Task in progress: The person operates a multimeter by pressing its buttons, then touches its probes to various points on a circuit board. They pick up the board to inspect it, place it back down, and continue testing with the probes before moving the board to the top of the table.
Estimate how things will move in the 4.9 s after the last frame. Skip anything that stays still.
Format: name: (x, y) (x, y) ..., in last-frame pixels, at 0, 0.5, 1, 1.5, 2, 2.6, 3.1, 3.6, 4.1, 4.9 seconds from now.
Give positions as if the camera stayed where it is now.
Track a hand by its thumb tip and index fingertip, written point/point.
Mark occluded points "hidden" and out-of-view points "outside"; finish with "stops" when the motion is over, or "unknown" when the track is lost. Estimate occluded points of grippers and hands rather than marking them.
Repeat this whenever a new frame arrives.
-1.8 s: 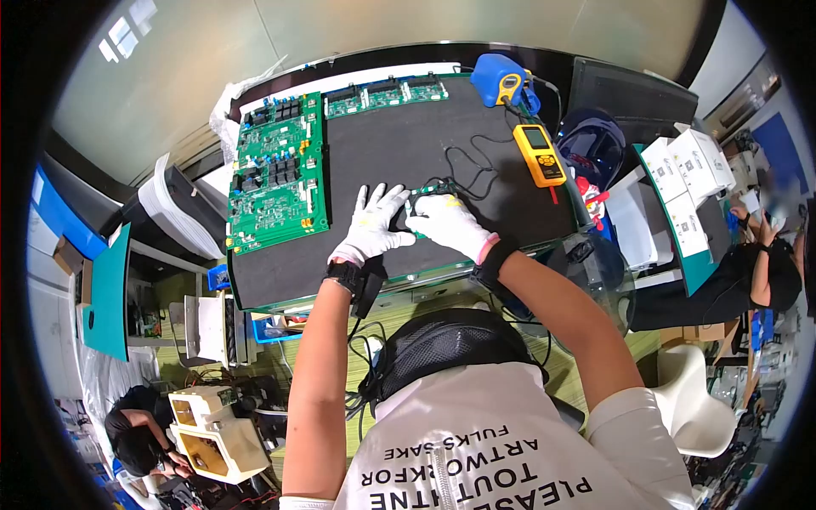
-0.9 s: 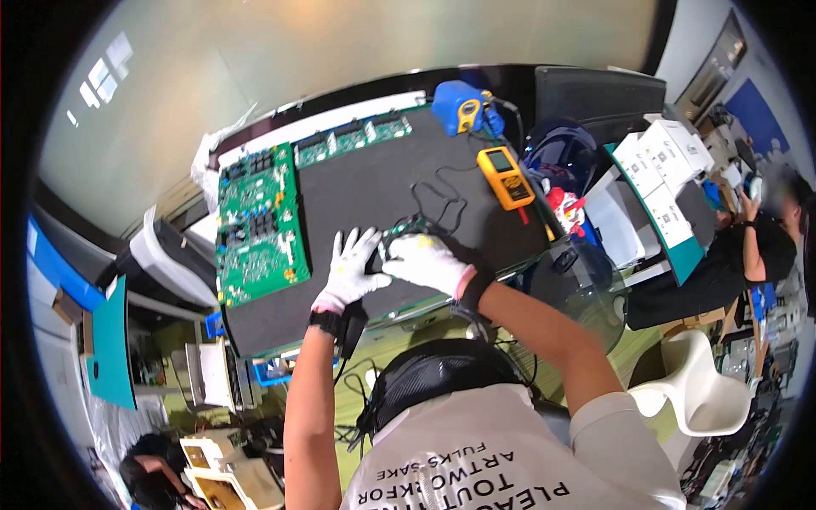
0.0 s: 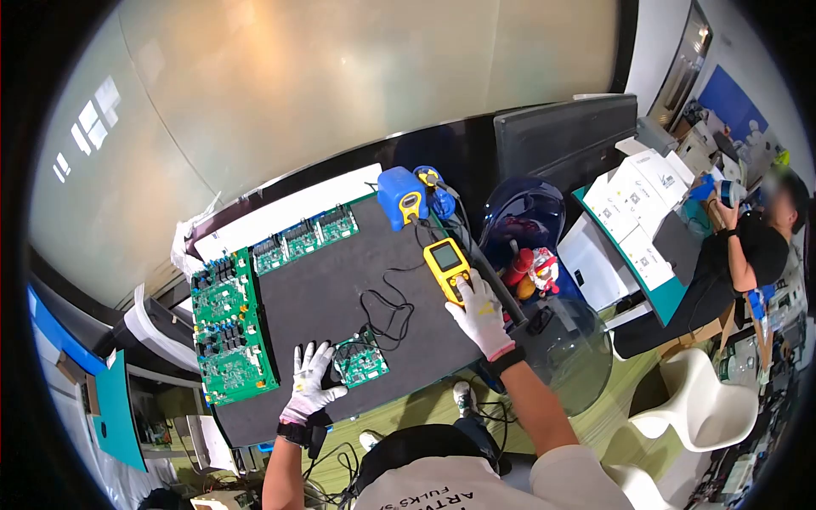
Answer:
black test probe with cable: (338, 363) (338, 363) (338, 363) (338, 363) (339, 366) (352, 380) (351, 383) (349, 383) (351, 383) (347, 374)
right hand: (450, 306)/(461, 279) (460, 316)/(462, 278) (462, 323)/(462, 278) (347, 379)/(351, 370) (330, 379)/(344, 374) (339, 383)/(341, 375) (344, 382)/(342, 373) stops

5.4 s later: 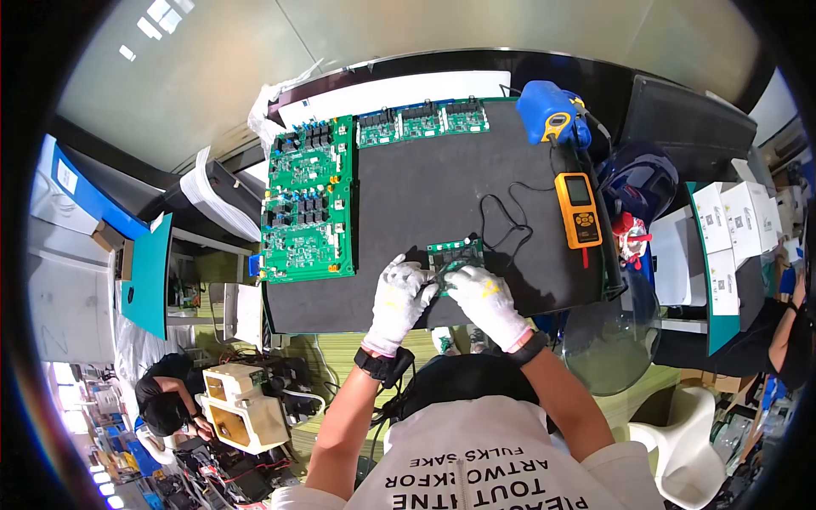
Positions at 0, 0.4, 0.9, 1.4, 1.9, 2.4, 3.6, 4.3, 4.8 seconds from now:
black test probe with cable: (436, 279) (429, 276) (424, 276) (423, 277) (415, 275) (415, 277) (416, 281) (415, 285) (412, 287)
right hand: (451, 293)/(453, 282) (479, 301)/(469, 282) (479, 301)/(469, 283) (479, 299)/(468, 283) (477, 291)/(472, 285) (478, 292)/(472, 283) (470, 284)/(472, 276) stops

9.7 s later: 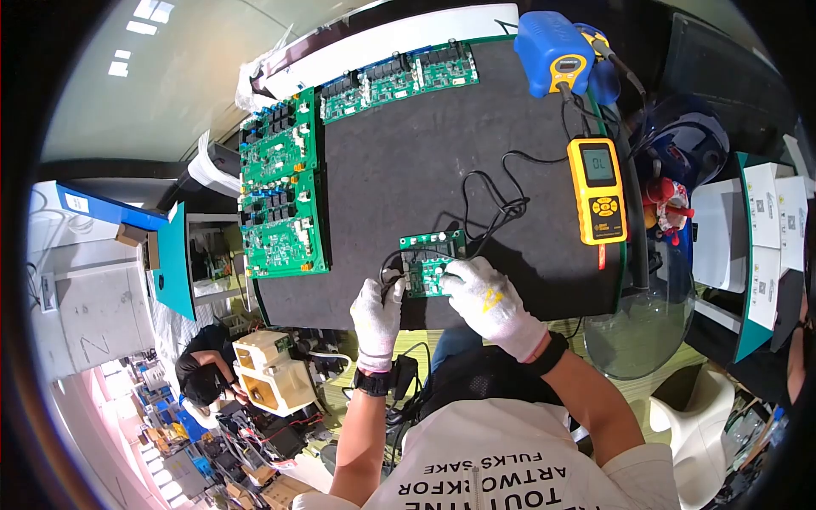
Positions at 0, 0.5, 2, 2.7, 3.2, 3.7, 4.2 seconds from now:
right hand: (457, 296)/(447, 285) (455, 302)/(450, 289) (465, 289)/(460, 277) (452, 270)/(442, 230) stops

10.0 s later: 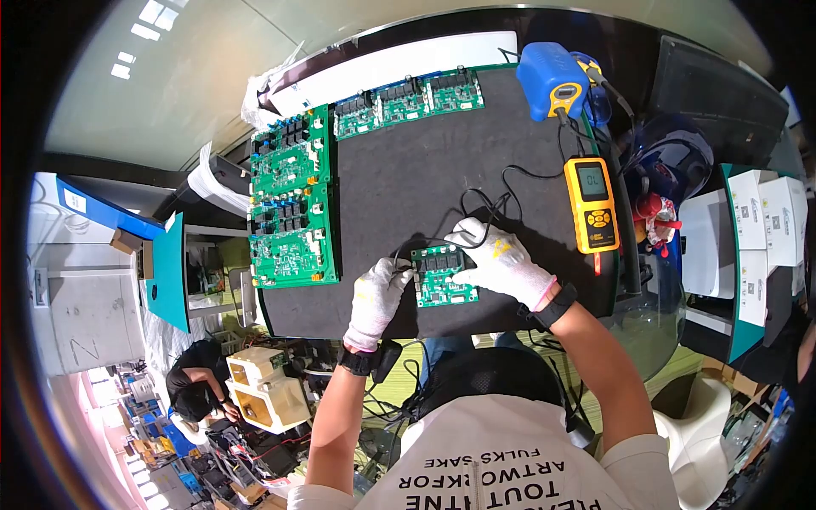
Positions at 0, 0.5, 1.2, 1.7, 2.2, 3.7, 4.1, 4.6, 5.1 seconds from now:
black test probe with cable: (402, 266) (402, 267) (400, 267) (401, 266) (399, 269) (402, 265) (398, 260) (369, 215) (316, 165)
left hand: (409, 273)/(400, 268) (410, 272)/(401, 269) (407, 273)/(401, 268) (408, 271)/(399, 270) (406, 275)/(400, 268) (408, 271)/(399, 269) (406, 271)/(394, 271) (378, 218)/(364, 224) (318, 169)/(312, 173)

